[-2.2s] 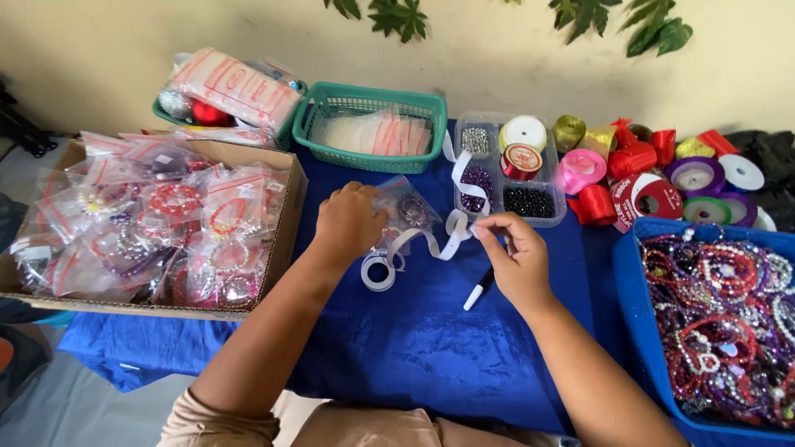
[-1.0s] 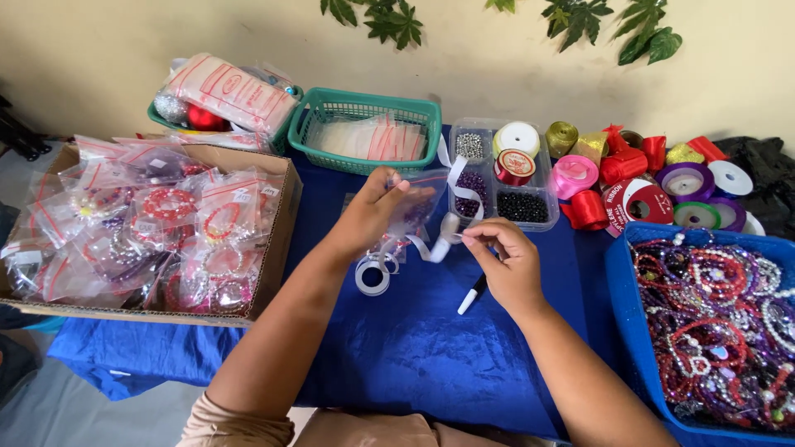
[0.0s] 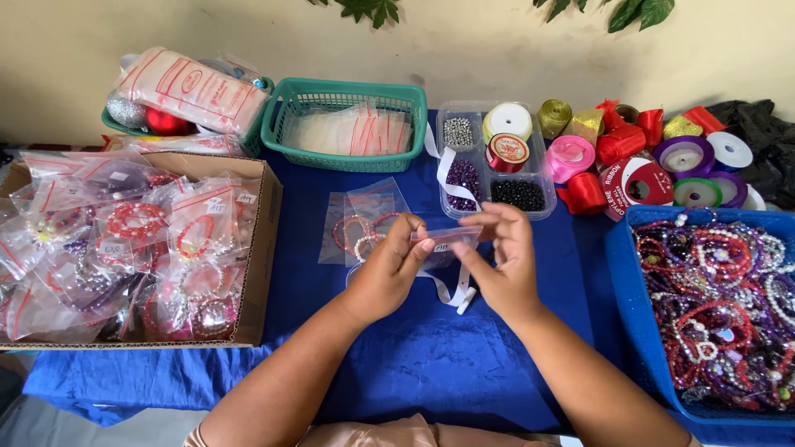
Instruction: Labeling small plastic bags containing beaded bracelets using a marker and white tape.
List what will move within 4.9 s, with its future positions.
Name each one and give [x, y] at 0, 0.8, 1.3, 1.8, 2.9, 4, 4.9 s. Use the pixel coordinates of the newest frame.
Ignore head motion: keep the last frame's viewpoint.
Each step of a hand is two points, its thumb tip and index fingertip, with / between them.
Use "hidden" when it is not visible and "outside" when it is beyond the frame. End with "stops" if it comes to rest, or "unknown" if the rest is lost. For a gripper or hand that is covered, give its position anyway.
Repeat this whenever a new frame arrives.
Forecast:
roll of white label tape: [367, 288] [367, 288] [367, 288] [367, 288] [367, 288] [370, 296] [381, 272]
small bag with purple bracelet: [445, 246] [444, 251] [432, 238] [437, 223] [182, 259] [164, 259] [164, 259]
left hand: [429, 241]/[423, 237] [436, 250]/[435, 242] [422, 238]/[422, 234] [428, 253]/[424, 236] [185, 250]/[146, 222] [393, 259]/[389, 249] [418, 266]/[410, 259]
right hand: [459, 244]/[486, 208] [452, 253]/[477, 214] [448, 257]/[467, 212] [465, 244]/[479, 215] [461, 245]/[464, 238] [489, 275]/[482, 268] [448, 269]/[444, 258]

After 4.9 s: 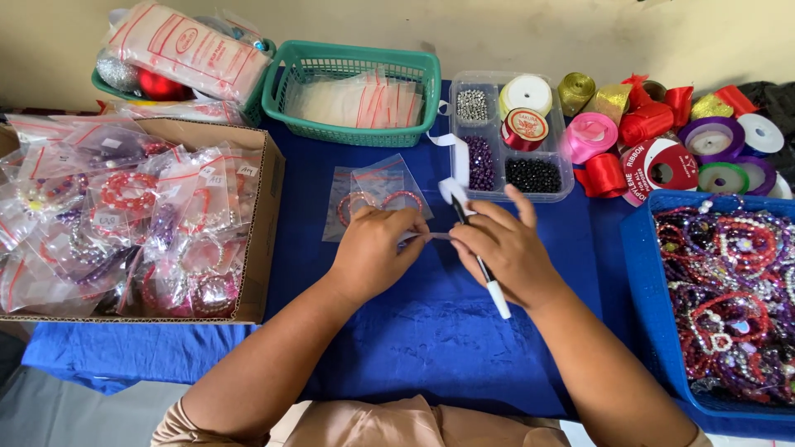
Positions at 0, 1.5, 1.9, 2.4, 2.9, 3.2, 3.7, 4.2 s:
black marker with white cap: [481, 262] [488, 254] [502, 240] stops
roll of white label tape: [388, 246] [400, 253] stops
left hand: [426, 240]/[419, 234] [432, 271]/[431, 255] [430, 262]/[422, 259] [434, 259]/[433, 242] [437, 260]/[432, 244] [431, 261]/[428, 250] stops
right hand: [458, 245]/[454, 233] [458, 233]/[449, 224] [460, 238]/[455, 227] [445, 246]/[450, 228] [453, 243]/[455, 225] [461, 238]/[460, 216] [457, 246]/[463, 243] [460, 246]/[468, 245]

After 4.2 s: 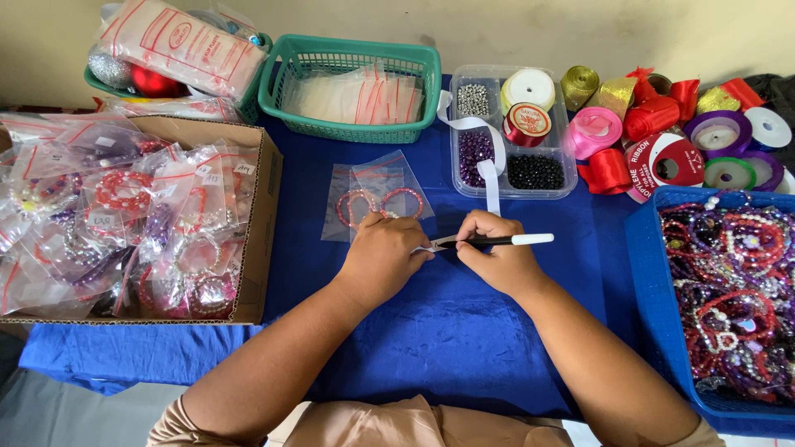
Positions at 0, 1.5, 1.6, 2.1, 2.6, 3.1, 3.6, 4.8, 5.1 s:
black marker with white cap: [499, 240] [475, 277] stops
roll of white label tape: [402, 251] [394, 240] [396, 239] [402, 243] [373, 264] stops
small bag with red bracelet: [395, 191] [395, 191] [395, 191] [395, 191] [395, 191] [395, 191] [405, 198] [444, 219] [443, 219]
left hand: [430, 259]/[424, 252] [425, 243]/[420, 232] [429, 245]/[420, 237] [425, 243]/[434, 234] [392, 195]/[393, 185] [386, 188]/[357, 170] [387, 176]/[380, 173] [433, 212]/[431, 204] [444, 228]/[436, 193]
right hand: [459, 244]/[467, 242] [484, 225]/[474, 222] [464, 241]/[459, 233] [445, 243]/[452, 230] [476, 237]/[491, 241] [464, 247]/[484, 247] [470, 229]/[479, 214] [470, 221]/[497, 192] [463, 226]/[487, 194]

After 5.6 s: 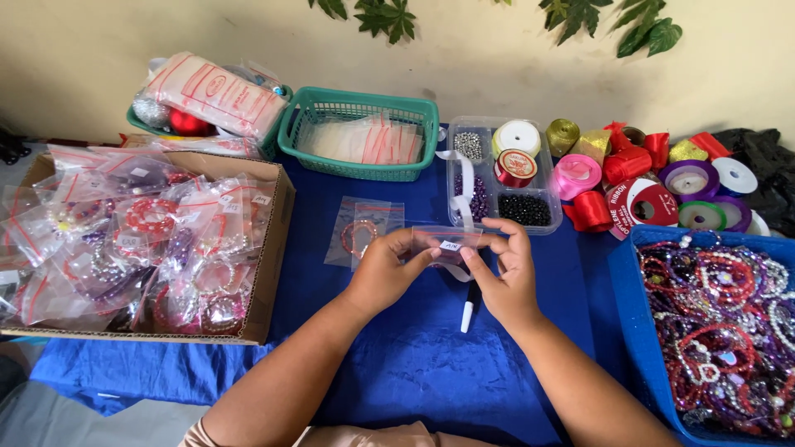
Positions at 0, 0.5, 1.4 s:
small bag with red bracelet: [447, 251] [377, 221] [183, 239]
left hand: [436, 255]/[438, 249] [370, 229]/[366, 221] [276, 231]/[255, 200]
right hand: [465, 255]/[486, 224] [453, 265]/[464, 238] [472, 260]/[465, 254]

